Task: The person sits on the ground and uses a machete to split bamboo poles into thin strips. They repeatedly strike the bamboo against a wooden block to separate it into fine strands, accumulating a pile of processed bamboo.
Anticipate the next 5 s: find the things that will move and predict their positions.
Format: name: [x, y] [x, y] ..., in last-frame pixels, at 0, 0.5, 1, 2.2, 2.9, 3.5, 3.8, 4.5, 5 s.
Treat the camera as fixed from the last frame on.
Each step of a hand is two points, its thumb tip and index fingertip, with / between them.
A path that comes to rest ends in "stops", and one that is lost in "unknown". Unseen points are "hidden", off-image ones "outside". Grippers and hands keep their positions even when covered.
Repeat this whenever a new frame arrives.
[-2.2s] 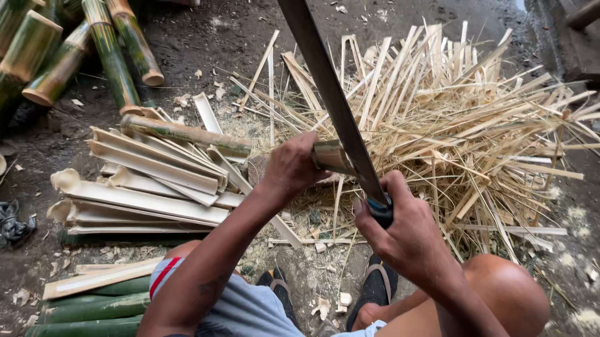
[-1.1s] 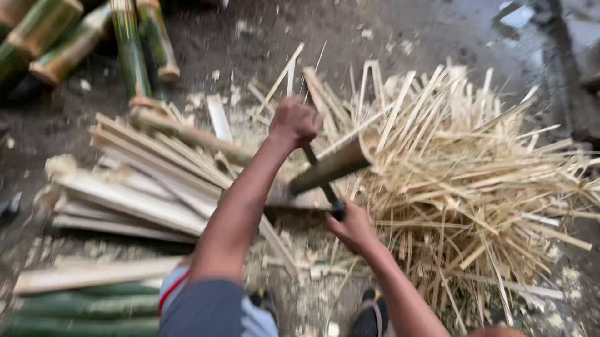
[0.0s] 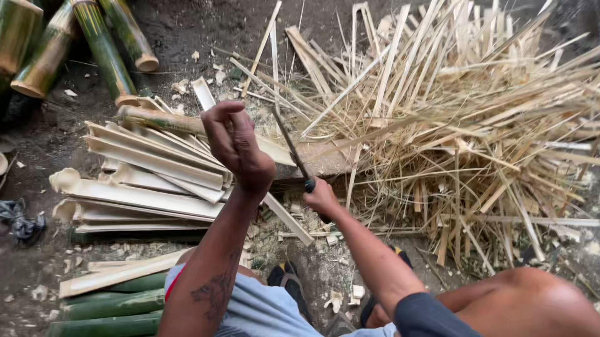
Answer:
machete with dark handle: [296, 157] [306, 173] [267, 196] [285, 171] [289, 167] [283, 173] [236, 163] [305, 162] [272, 167]
split green bamboo slat: [262, 145] [264, 144] [264, 166] [249, 140] [261, 152] [246, 157] [241, 148] [243, 145] [269, 167]
left hand: [235, 123]/[240, 112] [234, 123]/[229, 108] [240, 163]/[228, 149] [201, 117]/[199, 105] [224, 133]/[227, 142] [196, 138]/[204, 150] [181, 128]/[191, 141] [189, 129]/[193, 138] [250, 152]/[247, 161]
right hand: [299, 194]/[303, 187] [314, 213]/[318, 209] [297, 235]/[298, 223] [301, 207]/[303, 201] [305, 226]/[307, 216] [290, 212]/[293, 207] [290, 210]/[290, 205] [316, 204]/[317, 197] [305, 234]/[308, 224]

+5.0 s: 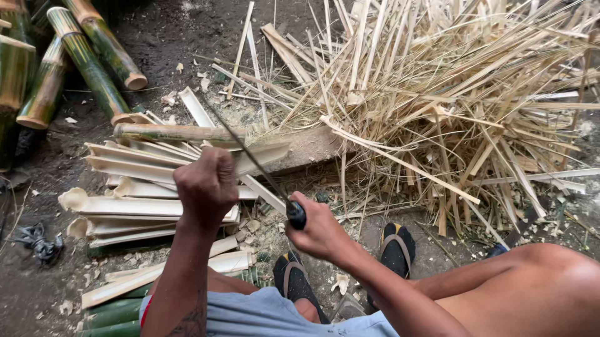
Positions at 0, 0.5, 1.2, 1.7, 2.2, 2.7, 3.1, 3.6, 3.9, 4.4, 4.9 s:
machete with dark handle: [253, 161] [302, 160] [286, 159] [307, 182] [254, 147] [286, 157] [243, 141] [290, 161] [309, 173] [312, 187] [242, 171]
split green bamboo slat: [244, 161] [229, 148] [235, 157] [225, 148] [230, 137] [225, 128] [227, 129] [219, 131] [254, 162] [227, 129] [222, 152]
left hand: [221, 149]/[222, 158] [179, 133]/[187, 148] [207, 138]/[206, 156] [197, 127]/[194, 117] [213, 124]/[199, 127] [205, 114]/[192, 120] [199, 110]/[185, 120] [181, 110]/[173, 116] [224, 132]/[250, 139] [247, 126]/[246, 117] [159, 134]/[184, 140]
right hand: [292, 223]/[295, 214] [314, 196]/[313, 190] [317, 199]/[318, 194] [318, 216]/[322, 210] [290, 222]/[295, 212] [312, 209]/[314, 203] [283, 209]/[285, 202] [312, 207]/[315, 200] [322, 209]/[324, 204] [318, 223]/[323, 220] [277, 210]/[282, 217]

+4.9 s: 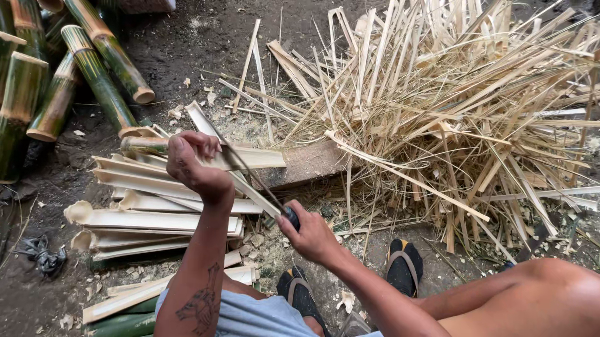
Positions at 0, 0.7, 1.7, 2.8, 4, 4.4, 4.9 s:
machete with dark handle: [251, 176] [272, 175] [294, 179] [307, 168] [184, 249] [216, 262] [280, 184]
split green bamboo slat: [234, 157] [206, 153] [240, 154] [223, 129] outside outside outside
left hand: [175, 140]/[197, 145] [141, 142]/[162, 146] [177, 141]/[207, 139] [228, 105]/[200, 101] [76, 284]/[65, 305] [150, 316]/outside [291, 225]/[294, 216]
right hand: [286, 214]/[291, 221] [292, 204]/[298, 212] [305, 206]/[310, 212] [313, 194]/[319, 205] [235, 267]/[246, 259] [283, 273]/[289, 263] [300, 235]/[309, 226]

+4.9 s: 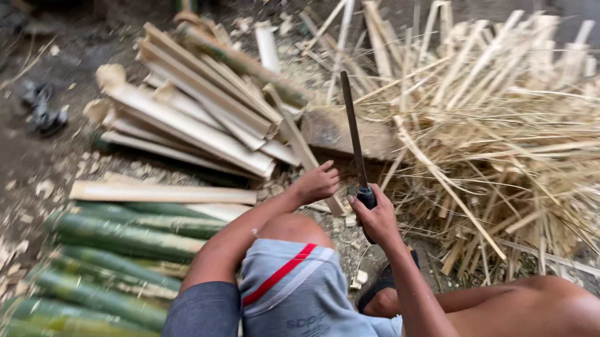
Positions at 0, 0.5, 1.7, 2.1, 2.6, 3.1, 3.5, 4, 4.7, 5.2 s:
machete with dark handle: [356, 145] [418, 157] [428, 160] [491, 71] [472, 87] [470, 84] [475, 87] [455, 88] [464, 88] [442, 128]
split green bamboo slat: [302, 150] [352, 52] [377, 79] [390, 124] [397, 132] [397, 131] [399, 133] [398, 133] [413, 131] [406, 138]
left hand: [332, 189]/[339, 182] [383, 21]/[392, 3] [413, 84]/[408, 62] [414, 147]/[410, 117] [411, 148]/[411, 128] [415, 147]/[413, 122] [420, 148]/[414, 123] [419, 143]/[410, 127] [413, 138]/[406, 108] [491, 4]/[458, 24]
right hand: [352, 200]/[360, 197] [393, 196]/[401, 193] [406, 182]/[415, 182] [464, 185]/[470, 158] [449, 196]/[456, 168] [446, 194]/[455, 163] [452, 193]/[473, 181] [444, 193]/[462, 184] [459, 195]/[471, 189] [438, 190]/[444, 179]

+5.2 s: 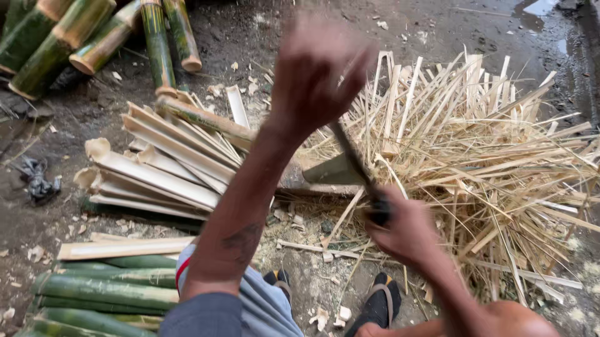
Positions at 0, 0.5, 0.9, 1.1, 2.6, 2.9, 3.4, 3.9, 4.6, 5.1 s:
machete with dark handle: [354, 159] [313, 176] [312, 189] [306, 196] [321, 190] [329, 193] [282, 166] [267, 183] [306, 180] [274, 174]
split green bamboo slat: [336, 170] [322, 170] [322, 143] [303, 144] [309, 136] [305, 145] [294, 159] [286, 160] [288, 134] [298, 153]
left hand: [355, 63]/[338, 79] [313, 126]/[305, 136] [323, 127]/[328, 101] [306, 120]/[309, 115] [293, 100]/[300, 98] [287, 106]/[293, 105] [264, 143]/[257, 137] [254, 141]/[245, 139] [253, 107]/[243, 98] [267, 132]/[265, 139]
right hand: [361, 213]/[366, 202] [324, 212]/[328, 206] [306, 207]/[316, 206] [293, 213]/[303, 213] [311, 218]/[313, 218] [322, 226]/[328, 224] [289, 226]/[294, 228] [286, 231]/[289, 231] [309, 219]/[313, 220] [288, 212]/[290, 209]

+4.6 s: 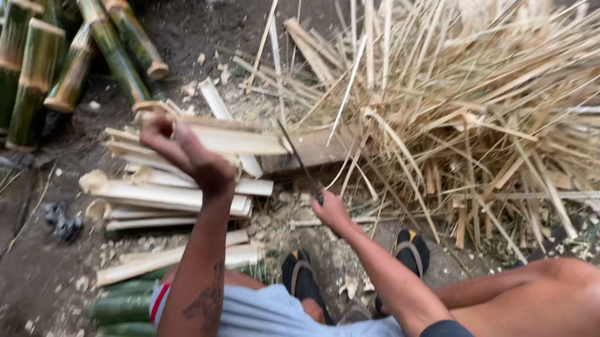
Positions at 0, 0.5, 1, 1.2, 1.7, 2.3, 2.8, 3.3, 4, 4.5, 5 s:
machete with dark handle: [300, 164] [247, 181] [278, 161] [234, 167] [292, 160] [272, 188] [291, 164] [305, 167] [295, 161] [299, 181] [275, 182]
split green bamboo slat: [234, 141] [249, 160] [227, 158] [227, 153] [222, 145] [250, 162] [242, 163] [236, 159] [250, 158] [248, 148] [244, 143]
left hand: [180, 130]/[167, 122] [201, 153]/[208, 158] [167, 142]/[180, 157] [165, 139]/[176, 152] [162, 134]/[170, 143] [223, 152]/[224, 161] [198, 144]/[201, 157] [189, 132]/[198, 149] [214, 141]/[212, 151] [240, 141]/[225, 130] [207, 124]/[197, 131]
right hand: [315, 202]/[321, 202] [274, 216]/[278, 210] [287, 195]/[294, 196] [281, 206]/[285, 207] [295, 198]/[303, 196] [296, 222]/[301, 221] [300, 200]/[301, 203] [313, 199]/[317, 203] [326, 199]/[331, 200] [317, 225]/[323, 229] [298, 218]/[299, 217]

